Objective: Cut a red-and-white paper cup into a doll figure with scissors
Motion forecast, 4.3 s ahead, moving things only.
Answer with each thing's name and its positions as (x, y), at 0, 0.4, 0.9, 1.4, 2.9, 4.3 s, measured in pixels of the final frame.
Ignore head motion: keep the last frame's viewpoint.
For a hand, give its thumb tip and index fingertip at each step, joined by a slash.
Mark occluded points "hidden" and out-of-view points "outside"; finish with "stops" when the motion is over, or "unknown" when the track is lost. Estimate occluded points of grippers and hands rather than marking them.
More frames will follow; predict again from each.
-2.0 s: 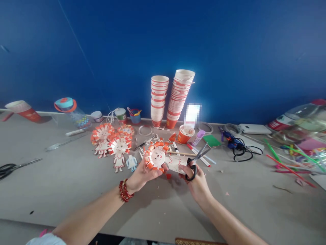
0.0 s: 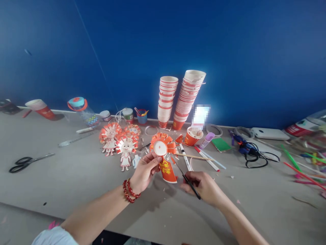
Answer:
left hand: (161, 157)/(158, 161) (162, 160)/(161, 160) (163, 163)/(163, 162) (163, 164)/(163, 160) (165, 165)/(164, 161) (166, 168)/(166, 165)
right hand: (182, 185)/(190, 188) (182, 188)/(196, 194) (182, 184)/(194, 189) (185, 179)/(195, 186) (189, 177)/(198, 184) (190, 176)/(197, 182)

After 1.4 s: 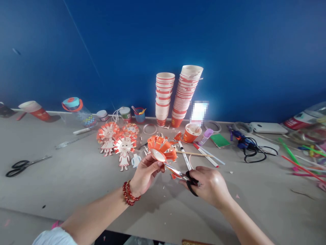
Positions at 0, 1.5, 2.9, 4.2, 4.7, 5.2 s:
left hand: (161, 163)/(161, 159) (163, 164)/(162, 159) (165, 166)/(164, 163) stops

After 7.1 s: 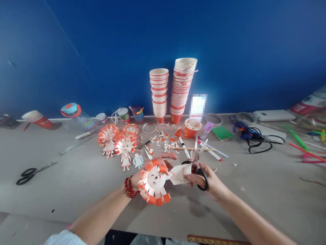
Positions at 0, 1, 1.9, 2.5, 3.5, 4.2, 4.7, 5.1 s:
red-and-white paper cup doll with curled hair and uncut body panel: (161, 180) (170, 175) (162, 170) (163, 171) (163, 171) (165, 176) (165, 185) (165, 197)
black-handled scissors: (197, 166) (192, 168) (190, 172) (190, 173) (189, 173) (189, 171) (190, 172) (191, 174)
left hand: (157, 177)/(168, 175) (167, 168)/(170, 163) (161, 164)/(165, 157) (161, 165)/(165, 158) (161, 165)/(165, 158) (164, 167)/(166, 162) (167, 173)/(166, 174) (170, 182)/(168, 184)
right hand: (185, 176)/(188, 173) (187, 172)/(193, 173) (192, 174)/(200, 176) (192, 173)/(199, 176) (190, 174)/(198, 177) (190, 170)/(198, 171) unknown

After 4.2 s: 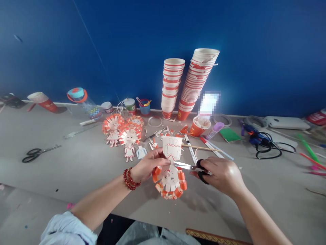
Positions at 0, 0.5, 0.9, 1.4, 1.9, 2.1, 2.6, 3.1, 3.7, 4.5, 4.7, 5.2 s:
red-and-white paper cup doll with curled hair and uncut body panel: (171, 171) (169, 179) (169, 190) (168, 194) (168, 201) (167, 202) (167, 206) (166, 205) (171, 147) (167, 143) (165, 144) (163, 154)
black-handled scissors: (194, 168) (196, 170) (198, 172) (199, 175) (199, 181) (198, 183) (197, 185) (196, 184) (205, 171) (192, 163) (189, 163) (189, 168)
left hand: (170, 162)/(173, 157) (173, 168)/(171, 169) (175, 177)/(172, 179) (177, 182)/(175, 183) (179, 190)/(177, 192) (179, 192)/(177, 194) (177, 195)/(179, 197) (178, 194)/(177, 195) (164, 160)/(168, 153) (163, 149)/(164, 148) (161, 149)/(162, 148) (162, 156)/(163, 146)

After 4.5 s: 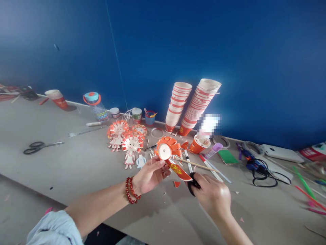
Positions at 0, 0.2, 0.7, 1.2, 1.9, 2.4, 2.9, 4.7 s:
red-and-white paper cup doll with curled hair and uncut body panel: (170, 155) (167, 156) (165, 166) (163, 174) (161, 187) (161, 188) (170, 188) (175, 190)
black-handled scissors: (190, 179) (187, 179) (187, 184) (190, 186) (196, 189) (197, 189) (211, 187) (187, 191)
right hand: (196, 178)/(194, 181) (196, 180)/(193, 183) (191, 184)/(194, 189) (198, 185)/(203, 191) (208, 185)/(212, 191) (210, 186)/(212, 190) (202, 186)/(207, 189) (184, 196)/(177, 187)

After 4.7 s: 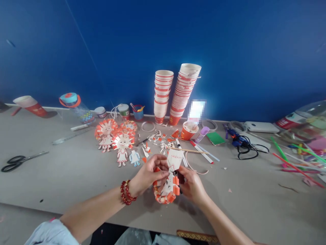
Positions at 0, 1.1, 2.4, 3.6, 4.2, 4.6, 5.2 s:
red-and-white paper cup doll with curled hair and uncut body panel: (169, 178) (164, 169) (164, 171) (162, 168) stops
black-handled scissors: (180, 176) (180, 172) (180, 173) (185, 169) (184, 171) stops
left hand: (170, 173)/(168, 161) (162, 165)/(164, 160) (163, 165)/(164, 161) (161, 163)/(163, 156) (159, 162)/(161, 156) stops
right hand: (178, 181)/(171, 174) (186, 176)/(188, 179) (185, 177)/(188, 177) (185, 171)/(192, 173) (182, 174)/(192, 176) (181, 175)/(192, 179) (180, 174)/(191, 179)

